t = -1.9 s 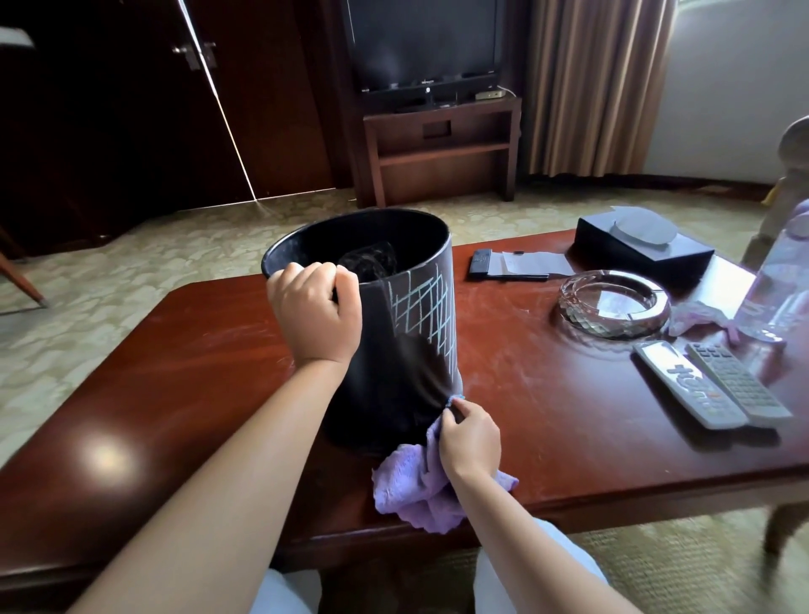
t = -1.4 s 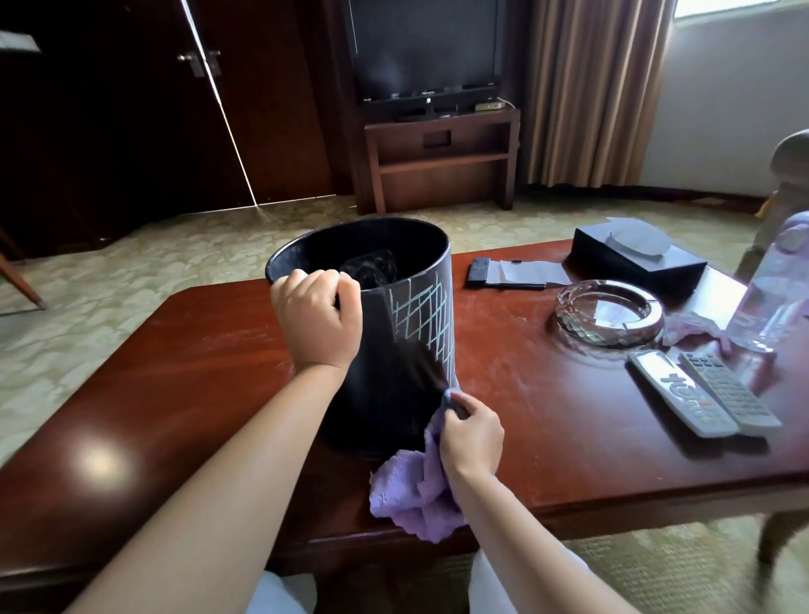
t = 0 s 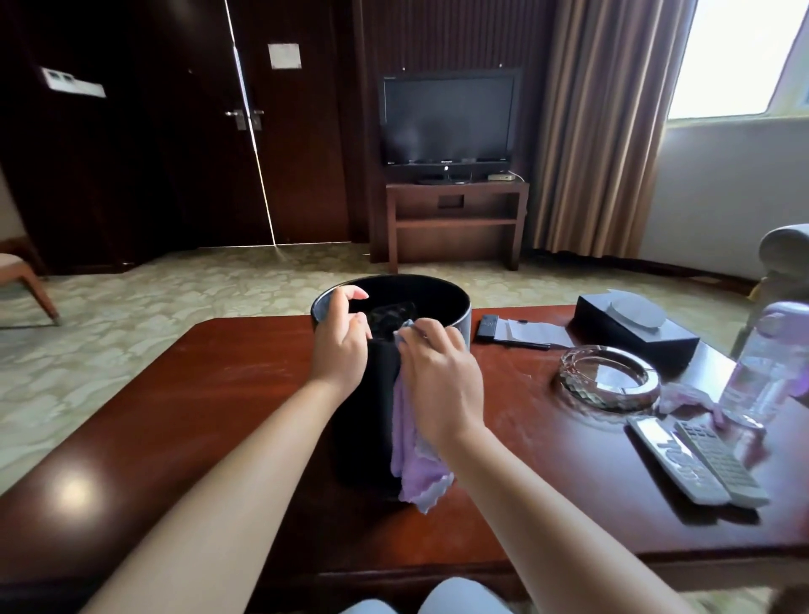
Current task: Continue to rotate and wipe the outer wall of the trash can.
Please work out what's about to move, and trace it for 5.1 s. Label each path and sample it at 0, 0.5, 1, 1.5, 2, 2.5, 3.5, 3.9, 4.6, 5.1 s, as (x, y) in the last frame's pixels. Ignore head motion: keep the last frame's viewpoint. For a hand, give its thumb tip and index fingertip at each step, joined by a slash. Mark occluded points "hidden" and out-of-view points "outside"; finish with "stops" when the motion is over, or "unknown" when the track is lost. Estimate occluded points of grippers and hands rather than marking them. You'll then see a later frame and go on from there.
purple cleaning cloth: (416, 443) (428, 430) (425, 451) (422, 469) (420, 462) (429, 443) (446, 434) (436, 462) (430, 488) (429, 470)
left hand: (358, 319)/(366, 298) (389, 316)/(364, 351) (388, 319)/(368, 353) stops
right hand: (410, 341)/(406, 345) (438, 337)/(435, 333) (432, 389)/(427, 373) (433, 412)/(426, 417) (425, 400)/(419, 405) (442, 366)/(436, 362) (461, 349)/(455, 344) (454, 391)/(448, 390) (453, 440)/(449, 437) (452, 421)/(448, 417)

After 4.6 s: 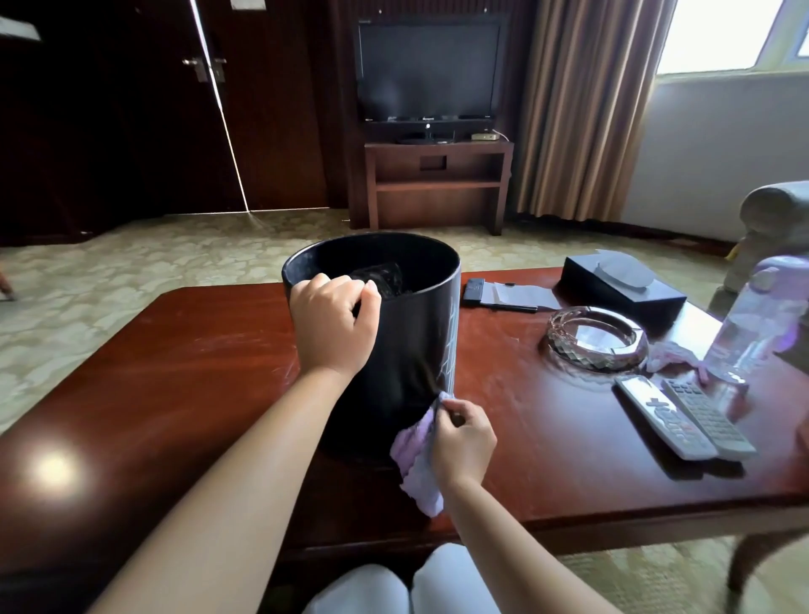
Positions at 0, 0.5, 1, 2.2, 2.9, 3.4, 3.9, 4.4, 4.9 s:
black trash can: (379, 341) (379, 340) (380, 339) (379, 343) (392, 344) stops
purple cleaning cloth: (418, 456) (417, 438) (420, 452) (427, 476) (427, 486) (426, 486) (427, 488) (424, 489) (412, 462)
left hand: (365, 278)/(353, 316) (363, 278)/(354, 317) (363, 277)/(353, 316) (404, 276)/(400, 305) (385, 283)/(359, 315) (403, 272)/(395, 315) (396, 277)/(376, 317) (392, 273)/(365, 314) (394, 272)/(358, 313)
right hand: (442, 406)/(438, 403) (441, 387)/(436, 383) (443, 395)/(438, 394) (446, 437)/(442, 437) (439, 445)/(437, 445) (439, 443)/(437, 446) (437, 446)/(436, 448) (431, 439)/(434, 446) (436, 404)/(436, 400)

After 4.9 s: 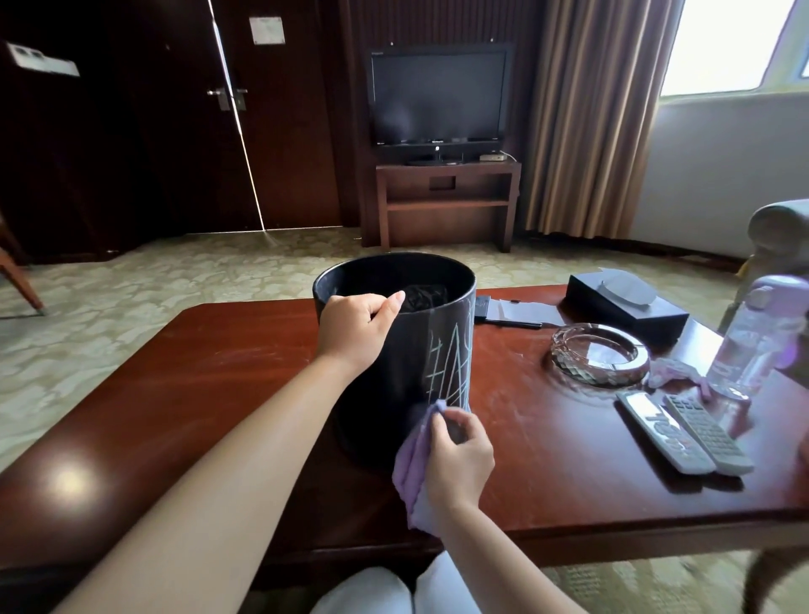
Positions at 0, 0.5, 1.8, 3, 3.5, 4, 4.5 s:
purple cleaning cloth: (416, 468) (413, 409) (424, 415) (416, 460) (418, 450) (392, 484) (398, 488)
left hand: (399, 291)/(366, 328) (372, 285)/(386, 274) (392, 298)/(406, 309) (390, 299)/(403, 311) (387, 300)/(398, 310) stops
right hand: (438, 415)/(439, 410) (434, 309)/(428, 306) (441, 358)/(435, 354) (439, 408)/(430, 404) (446, 399)/(440, 392) (422, 434)/(420, 432) (437, 443)/(436, 441)

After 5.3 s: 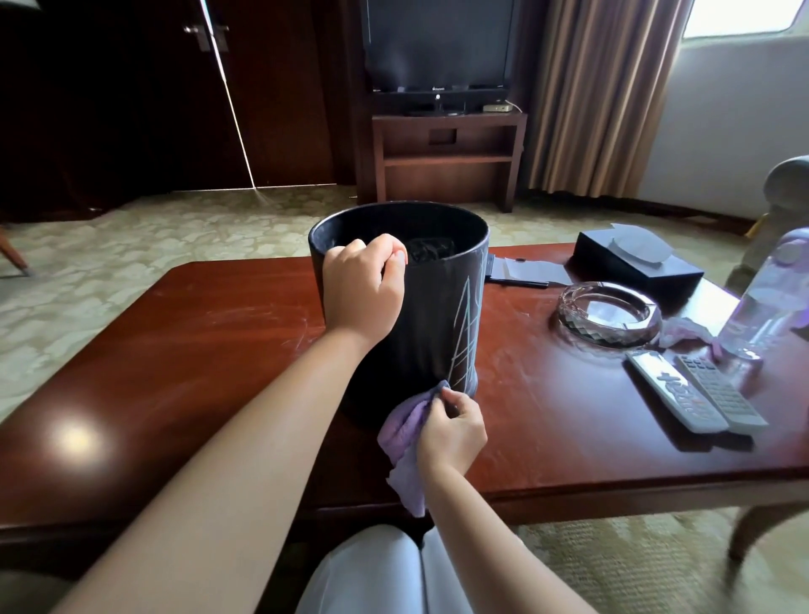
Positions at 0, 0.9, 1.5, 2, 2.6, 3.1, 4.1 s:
purple cleaning cloth: (404, 443) (389, 459) (366, 468) (413, 452) (423, 458) (427, 450) (438, 454)
left hand: (393, 246)/(402, 262) (390, 246)/(401, 262) (392, 249)/(400, 264) (391, 249)/(401, 266) (399, 250)/(396, 278) (399, 250)/(390, 281) (398, 251)/(387, 283)
right hand: (441, 397)/(440, 392) (434, 415)/(433, 412) (400, 422)/(399, 416) (450, 413)/(449, 408) (444, 415)/(442, 412) (449, 410)/(451, 407) (447, 408)/(446, 406)

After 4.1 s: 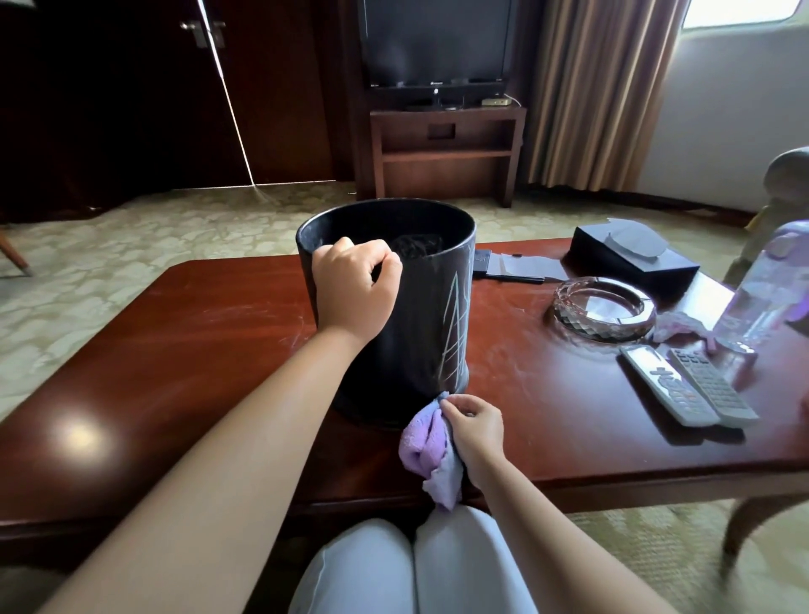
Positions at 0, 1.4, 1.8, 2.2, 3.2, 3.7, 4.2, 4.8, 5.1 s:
purple cleaning cloth: (431, 449) (431, 399) (435, 370) (432, 338) (416, 364) (423, 354) (450, 347) (428, 355) (428, 391)
left hand: (386, 249)/(375, 281) (388, 250)/(378, 285) (388, 248)/(377, 281) (371, 247)/(386, 241) (371, 249)/(380, 240) (377, 247)/(384, 242) (386, 248)/(393, 272) (389, 249)/(374, 281) (388, 249)/(375, 280)
right hand: (440, 404)/(439, 402) (453, 330)/(448, 327) (460, 285)/(456, 283) (445, 236)/(429, 236) (417, 273)/(406, 252) (436, 269)/(428, 246) (474, 254)/(462, 228) (447, 285)/(447, 248) (461, 330)/(465, 298)

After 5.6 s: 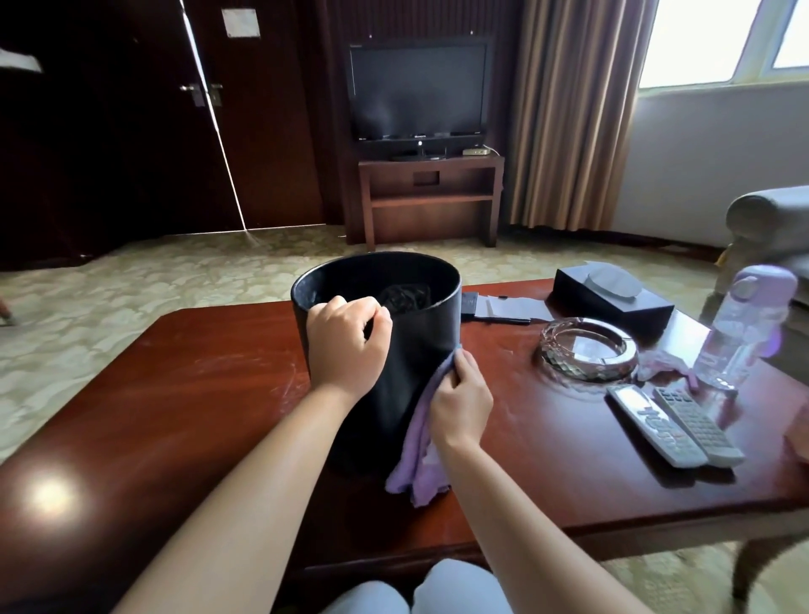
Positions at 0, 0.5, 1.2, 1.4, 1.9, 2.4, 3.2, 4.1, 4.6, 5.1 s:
black trash can: (383, 358) (381, 362) (381, 361) (382, 361) (382, 362) (384, 361) (389, 355) (399, 357) (400, 359) (397, 363)
purple cleaning cloth: (421, 443) (425, 402) (426, 416) (423, 445) (418, 431) (413, 455) (412, 485) (422, 486) (409, 496) (419, 501)
left hand: (379, 306)/(368, 335) (379, 305)/(369, 334) (379, 305)/(370, 334) (379, 304)/(370, 334) (380, 306)/(370, 334) (379, 304)/(370, 334) (426, 309)/(420, 315) (400, 291)/(378, 329) (413, 293)/(398, 332) (390, 289)/(371, 336)
right hand: (458, 366)/(454, 345) (443, 325)/(435, 298) (453, 349)/(458, 314) (456, 388)/(449, 363) (451, 368)/(452, 342) (450, 412)/(440, 403) (449, 448)/(443, 453) (463, 447)/(455, 450) (445, 462)/(448, 450) (456, 461)/(455, 451)

